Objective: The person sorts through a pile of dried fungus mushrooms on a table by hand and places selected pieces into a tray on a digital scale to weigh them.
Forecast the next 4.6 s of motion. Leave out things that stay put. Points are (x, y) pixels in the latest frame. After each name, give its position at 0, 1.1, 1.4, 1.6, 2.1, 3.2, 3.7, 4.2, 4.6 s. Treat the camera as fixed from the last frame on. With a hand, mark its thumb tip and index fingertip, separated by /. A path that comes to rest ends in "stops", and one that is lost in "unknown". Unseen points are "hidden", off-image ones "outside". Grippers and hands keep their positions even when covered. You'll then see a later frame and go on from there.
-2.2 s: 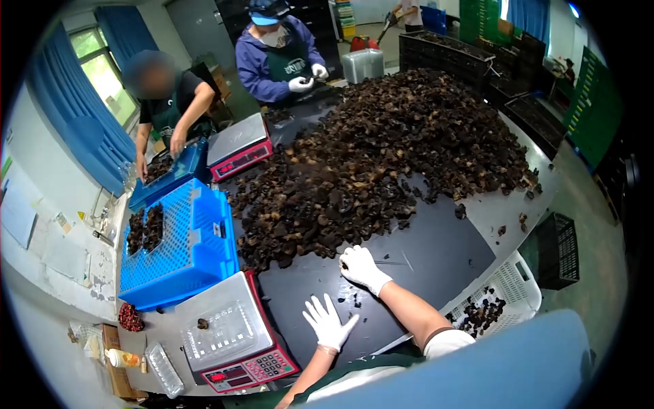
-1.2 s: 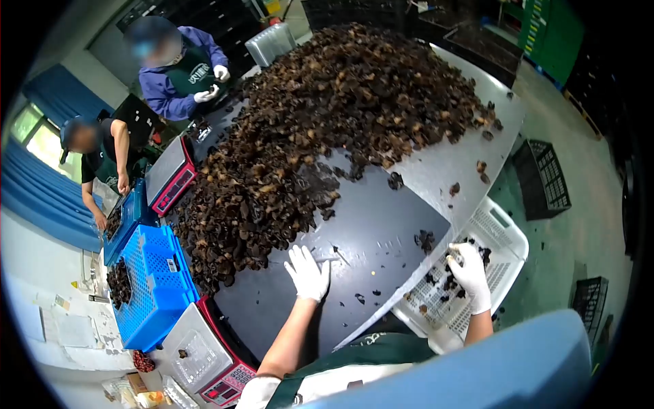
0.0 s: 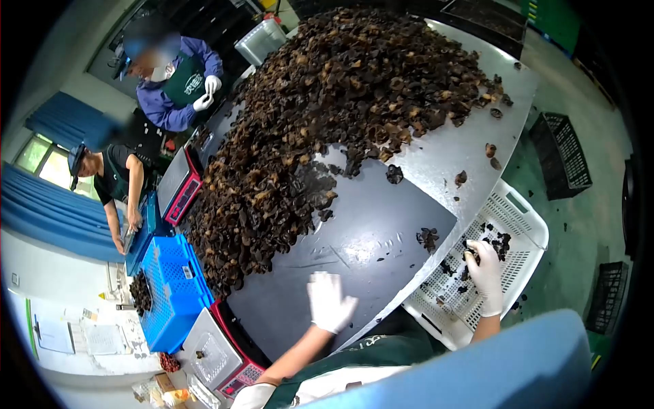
large pile of dark fungus mushrooms: (327, 118) (327, 118) (327, 118) (302, 116) (298, 108) (317, 100) (305, 106) (280, 132) (288, 119)
left hand: (346, 299)/(331, 282) (329, 263)/(327, 248) (320, 259)/(314, 239) (320, 258)/(314, 236) (326, 263)/(319, 240) (330, 264)/(322, 240) (329, 264)/(321, 239) (322, 260)/(317, 236) (325, 261)/(317, 236)
right hand: (468, 255)/(470, 244) (431, 164)/(429, 157) (426, 114)/(425, 109) (357, 105)/(354, 104) (245, 207)/(239, 197) (275, 125)/(270, 112) (362, 132)/(365, 119) (279, 126)/(284, 116) (211, 221)/(201, 206)

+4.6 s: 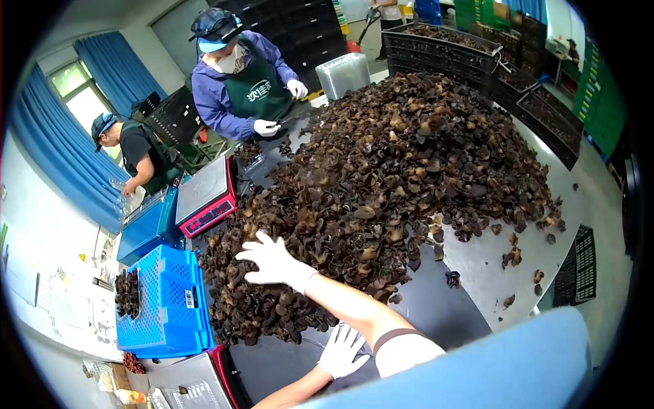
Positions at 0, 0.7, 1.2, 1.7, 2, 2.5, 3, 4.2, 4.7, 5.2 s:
large pile of dark fungus mushrooms: (378, 194) (308, 235) (296, 236) (298, 265) (292, 284) (302, 270) (303, 263) (257, 366) stops
left hand: (367, 356)/(366, 329) (236, 342)/(220, 339) (202, 286)/(203, 279) (256, 267)/(262, 258) (269, 301)/(271, 288) (216, 282)/(209, 276) (258, 260)/(257, 248) unknown
right hand: (250, 278)/(240, 254) (423, 251)/(421, 241) (386, 189)/(389, 187) (332, 219)/(339, 216) (300, 281)/(313, 262) (403, 213)/(401, 209) (285, 248)/(285, 233) unknown

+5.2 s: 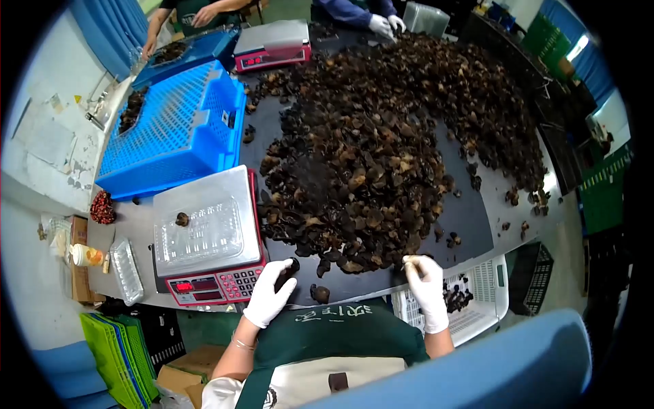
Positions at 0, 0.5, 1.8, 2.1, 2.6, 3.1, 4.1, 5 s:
handful of dark fungus mushrooms: hidden hidden (323, 268) (328, 272) (335, 272) (345, 272) (333, 272) (193, 224)
left hand: (298, 284)/(294, 263) (326, 302)/(326, 288) (320, 273)/(314, 249) (324, 284)/(324, 265) (316, 295)/(285, 261) (329, 273)/(320, 245) (313, 251)/(290, 230) (193, 224)/(189, 218)
right hand: (405, 267)/(403, 263) (333, 241)/(329, 228) (344, 281)/(339, 273) (342, 291)/(336, 276) (374, 294)/(375, 269) (362, 295)/(365, 264) (345, 294)/(351, 249) (205, 240)/(189, 207)

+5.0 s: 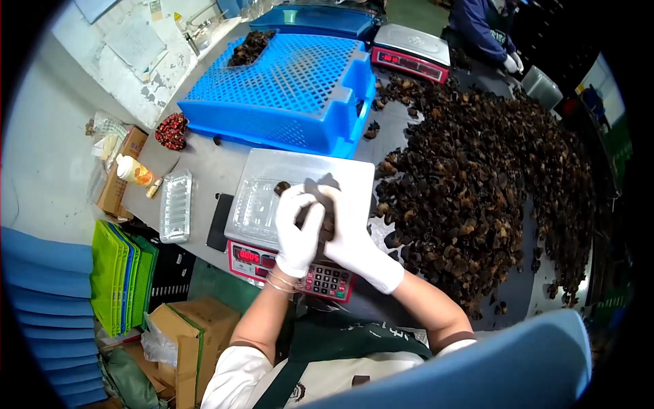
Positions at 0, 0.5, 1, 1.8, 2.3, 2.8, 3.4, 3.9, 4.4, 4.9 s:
handful of dark fungus mushrooms: (319, 210) (294, 206) (287, 202) (296, 208) (312, 214) (299, 212) stops
left hand: (318, 209)/(316, 201) (278, 204)/(281, 193) (287, 232)/(288, 184) (282, 241)/(293, 179) (293, 238)/(306, 198) (277, 238)/(268, 180) (266, 217)/(265, 186) (266, 207)/(260, 200) (328, 279)/(331, 266) (273, 198)/(272, 182)
right hand: (322, 231)/(325, 191) (317, 224)/(311, 189) (296, 232)/(295, 191) (486, 312)/(495, 299) (380, 287)/(392, 268) (387, 250)/(387, 245) (340, 246)/(336, 232) (354, 263)/(348, 247) (428, 323)/(431, 320) (405, 292)/(406, 283)

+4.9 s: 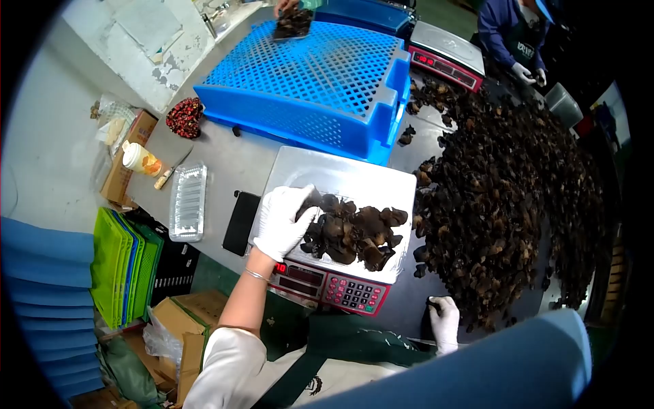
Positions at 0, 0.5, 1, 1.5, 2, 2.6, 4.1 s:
handful of dark fungus mushrooms: (350, 231) (335, 231) (335, 231) (346, 228) stops
left hand: (311, 208)/(311, 191) (279, 221)/(275, 218) (274, 230)/(273, 225) (401, 322)/(420, 314) (422, 287)/(431, 270) (421, 327)/(422, 321) (268, 237)/(261, 217)
right hand: (431, 307)/(433, 299) (350, 242)/(348, 223) (356, 245)/(352, 224) (443, 321)/(416, 305) (452, 343)/(456, 337) (432, 290)/(434, 278) (408, 263)/(408, 242)

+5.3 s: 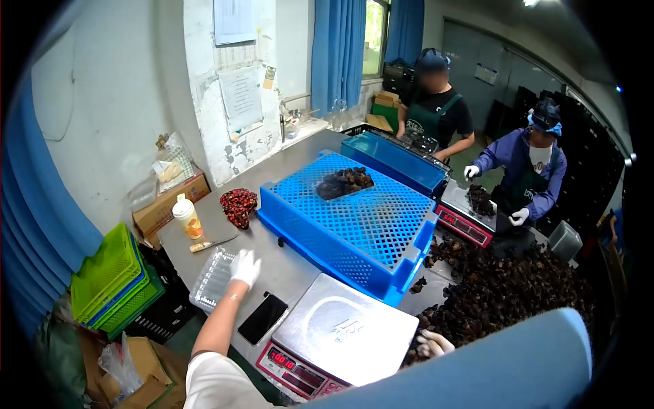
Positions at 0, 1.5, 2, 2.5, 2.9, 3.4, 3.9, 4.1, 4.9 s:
clear plastic tray: (215, 280) (336, 331) stops
left hand: (260, 260)/(253, 252) (382, 405)/(396, 396) (428, 403)/(440, 394) outside/(450, 402) outside/(444, 405) outside outside/(416, 408) outside outside
right hand: (427, 341)/(423, 334) (427, 394)/(431, 390) outside outside outside outside outside outside outside

